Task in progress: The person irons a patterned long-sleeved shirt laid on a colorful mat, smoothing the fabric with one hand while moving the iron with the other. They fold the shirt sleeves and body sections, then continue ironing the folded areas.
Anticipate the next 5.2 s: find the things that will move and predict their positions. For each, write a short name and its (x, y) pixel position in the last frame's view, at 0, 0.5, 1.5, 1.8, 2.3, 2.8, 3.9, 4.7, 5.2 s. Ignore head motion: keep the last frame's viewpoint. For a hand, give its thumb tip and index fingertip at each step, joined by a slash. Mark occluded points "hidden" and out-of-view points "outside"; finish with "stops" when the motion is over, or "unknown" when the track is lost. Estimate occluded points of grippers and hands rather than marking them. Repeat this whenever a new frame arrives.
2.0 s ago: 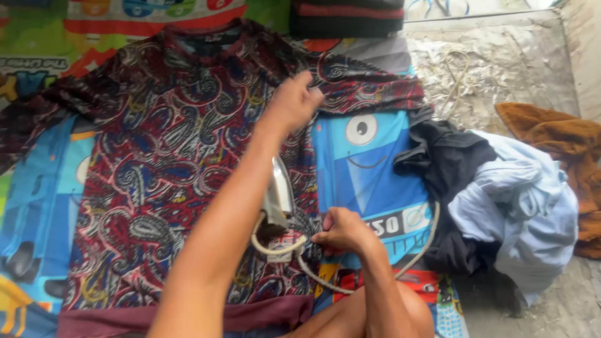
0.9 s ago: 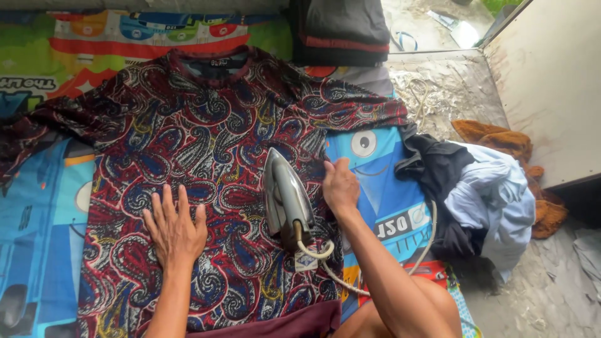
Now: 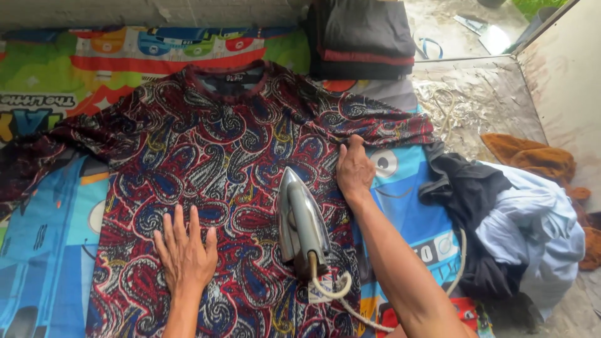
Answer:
gray corded iron: (302, 222) (298, 213) (343, 197) (348, 219) (248, 242) (325, 217) (350, 214) (240, 212) (327, 195)
left hand: (212, 232)/(192, 208) (212, 228)/(195, 206) (215, 238)/(200, 214) (267, 281)/(251, 251) (187, 270)/(165, 249) (191, 274)/(169, 252) (282, 283)/(264, 253) (145, 264)/(124, 243) (141, 264)/(119, 242)
right hand: (343, 145)/(352, 144) (267, 214)/(299, 202) (331, 176)/(347, 184) (338, 207)/(355, 213) (219, 252)/(240, 247) (317, 206)/(333, 207) (342, 200)/(357, 203) (204, 197)/(228, 200) (317, 172)/(331, 180)

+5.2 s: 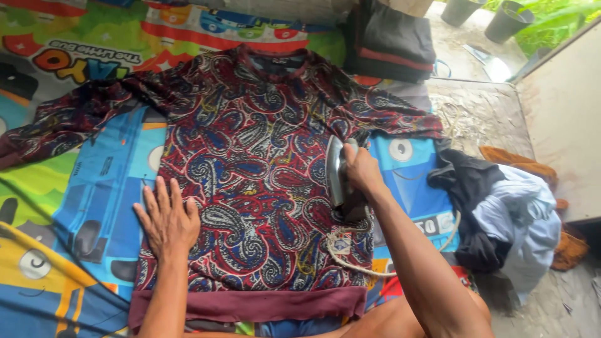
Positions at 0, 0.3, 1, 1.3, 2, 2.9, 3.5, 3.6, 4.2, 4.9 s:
gray corded iron: (344, 177) (361, 191) (357, 187) (249, 217) (205, 263) (331, 229) (335, 218) (349, 208) (282, 193) (345, 192)
left hand: (191, 201)/(173, 181) (192, 201)/(175, 181) (200, 210)/(181, 190) (188, 241)/(167, 222) (128, 248)/(126, 261) (251, 250)/(243, 226) (266, 270)/(252, 235) (266, 271)/(252, 236) (234, 185)/(215, 164) (233, 184)/(209, 164)
right hand: (346, 146)/(354, 157) (361, 158)/(369, 172) (356, 158)/(366, 172) (229, 195)/(249, 196) (212, 269)/(214, 259) (342, 236)/(340, 214) (347, 216)/(351, 201) (358, 206)/(365, 190) (276, 172)/(287, 174) (341, 165)/(353, 169)

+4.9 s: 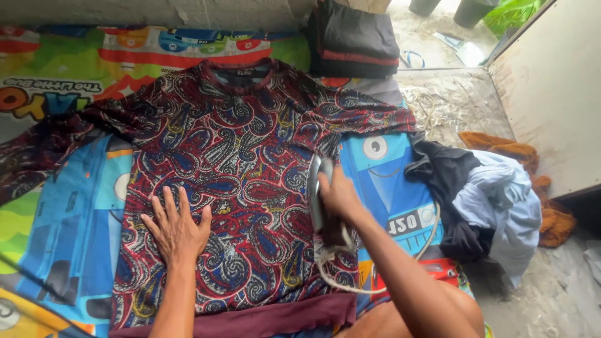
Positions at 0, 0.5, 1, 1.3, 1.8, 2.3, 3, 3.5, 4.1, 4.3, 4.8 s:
gray corded iron: (325, 200) (346, 187) (358, 224) (348, 222) (287, 208) (296, 127) (309, 115) (308, 106) (294, 98) (297, 115) (221, 109)
left hand: (207, 208)/(181, 190) (209, 210)/(185, 190) (198, 244)/(173, 220) (213, 227)/(184, 205) (233, 192)/(213, 173) (220, 164)/(202, 139) (222, 163)/(204, 139) (223, 162)/(204, 138) (222, 160)/(203, 135) (222, 160)/(202, 136) (182, 124)/(163, 108)
right hand: (317, 174)/(330, 176) (343, 164)/(356, 169) (348, 198)/(362, 202) (334, 197)/(348, 199) (273, 186)/(289, 189) (292, 99)/(301, 110) (307, 89)/(315, 93) (304, 75)/(312, 92) (288, 67)/(296, 80) (289, 85)/(300, 102) (208, 90)/(222, 96)

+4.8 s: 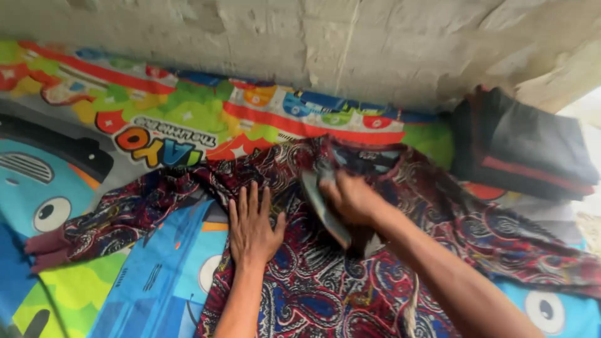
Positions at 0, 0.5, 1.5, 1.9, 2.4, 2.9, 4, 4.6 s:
gray corded iron: (333, 208) (341, 212) (300, 212) (303, 183) (299, 217) (277, 246) (332, 177) (338, 235)
left hand: (283, 214)/(267, 189) (282, 214)/(266, 188) (235, 223)/(219, 197) (231, 221)/(217, 197) (222, 223)/(217, 198) (233, 219)/(223, 199) (231, 215)/(226, 198) (228, 215)/(225, 199)
right hand: (325, 184)/(337, 190) (332, 183)/(345, 197) (291, 185)/(307, 189) (297, 151)/(312, 157) (293, 189)/(310, 203) (268, 224)/(286, 226) (322, 141)/(337, 152) (332, 198)/(347, 214)

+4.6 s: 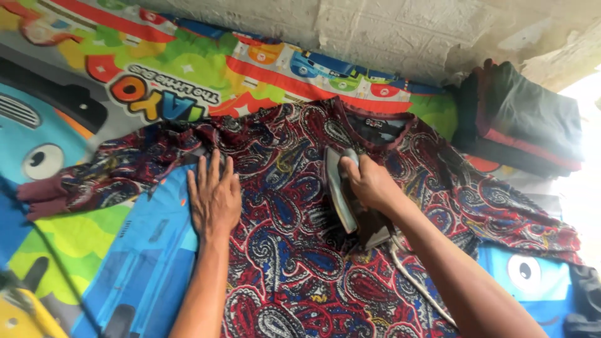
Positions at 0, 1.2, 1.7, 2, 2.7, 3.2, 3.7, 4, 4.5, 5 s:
gray corded iron: (350, 195) (419, 211) (452, 262) outside outside stops
maroon paisley long-sleeved shirt: (338, 249) (338, 249) (338, 249) (338, 249) (302, 236) (342, 255) (340, 273) (330, 256) (343, 252) (344, 255)
left hand: (236, 174)/(231, 158) (249, 178)/(243, 154) (336, 233)/(321, 200) (345, 260)/(326, 227) (421, 272)/(412, 239) (424, 272)/(410, 236) (362, 194)/(352, 192) (325, 187)/(273, 185) (254, 198)/(262, 171) (304, 234)/(303, 232)
right hand: (344, 161)/(355, 177) (422, 177)/(431, 191) (459, 229)/(466, 240) (543, 315)/(543, 323) (549, 242)/(544, 240) outside (443, 279)/(441, 266) (455, 243)/(454, 228) (394, 204)/(392, 178) (337, 220)/(325, 231)

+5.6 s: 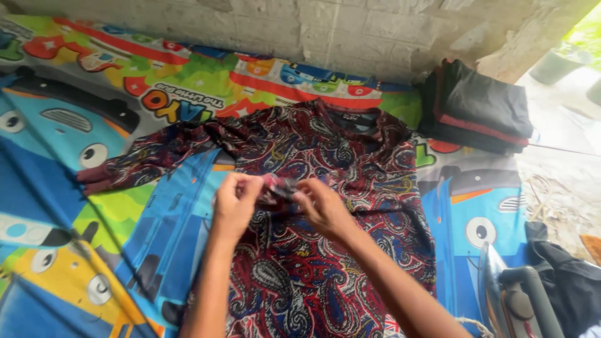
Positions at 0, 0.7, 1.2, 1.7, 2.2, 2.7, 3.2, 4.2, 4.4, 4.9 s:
maroon paisley long-sleeved shirt: (329, 230) (310, 219) (307, 210) (299, 215) (282, 223) (283, 210) (283, 200) (292, 210) (305, 209) (304, 204)
left hand: (259, 180)/(256, 182) (166, 128)/(165, 120) (106, 119)/(100, 119) (60, 148)/(44, 150) (189, 212)/(182, 203) (227, 277)/(248, 294) (212, 307)/(201, 304) (135, 175)/(92, 172) (118, 167)/(85, 169) (84, 154)/(69, 152)
right hand: (300, 194)/(298, 185) (368, 129)/(368, 126) (311, 94)/(318, 95) (276, 110)/(276, 98) (347, 268)/(358, 266) (247, 313)/(257, 290) (221, 306)/(219, 297) (256, 168)/(261, 162) (254, 159)/(259, 152) (246, 136)/(247, 131)

